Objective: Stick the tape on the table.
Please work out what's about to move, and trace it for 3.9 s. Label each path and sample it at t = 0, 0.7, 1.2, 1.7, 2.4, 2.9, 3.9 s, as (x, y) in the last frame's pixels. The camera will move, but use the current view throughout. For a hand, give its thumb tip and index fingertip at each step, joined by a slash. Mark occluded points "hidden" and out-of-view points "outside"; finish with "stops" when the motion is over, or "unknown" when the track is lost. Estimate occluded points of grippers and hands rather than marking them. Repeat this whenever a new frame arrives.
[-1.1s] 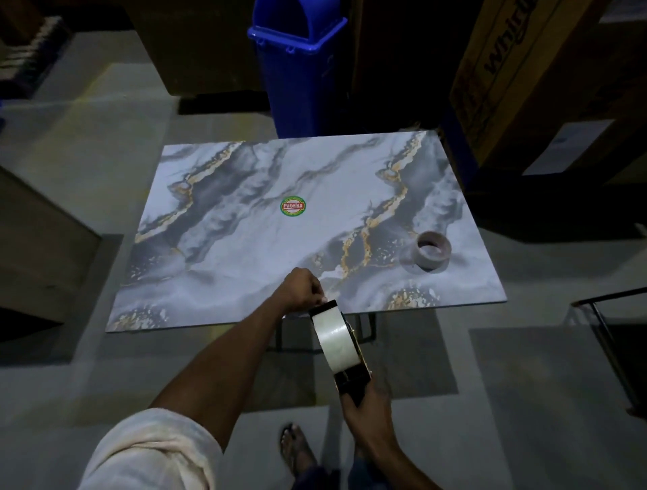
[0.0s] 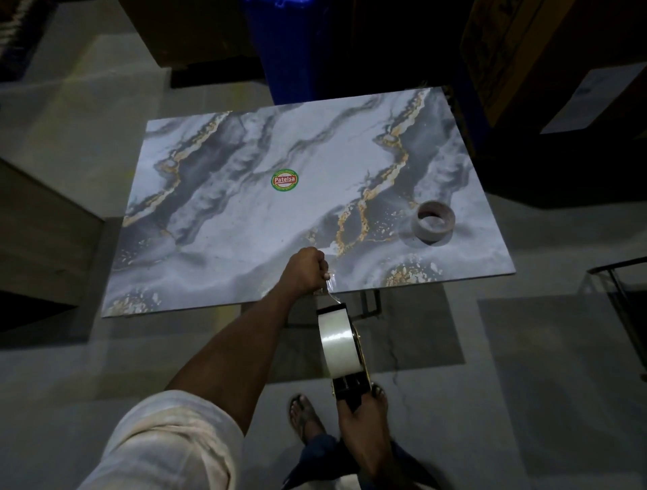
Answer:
yellow and black tape dispenser with clear tape roll: (344, 352) (335, 330) (336, 332) (349, 338) (344, 232) (286, 151) (279, 151)
left hand: (313, 279)/(315, 277) (312, 276)/(311, 271) (317, 274)/(314, 274) (319, 269)/(298, 268) (299, 173)/(309, 206) (239, 140)/(247, 147) (241, 142)/(260, 156)
right hand: (341, 395)/(342, 400) (340, 372)/(340, 375) (357, 365)/(356, 368) (400, 354)/(395, 345) (378, 276)/(393, 263) (288, 196)/(303, 194) (289, 194)/(300, 187)

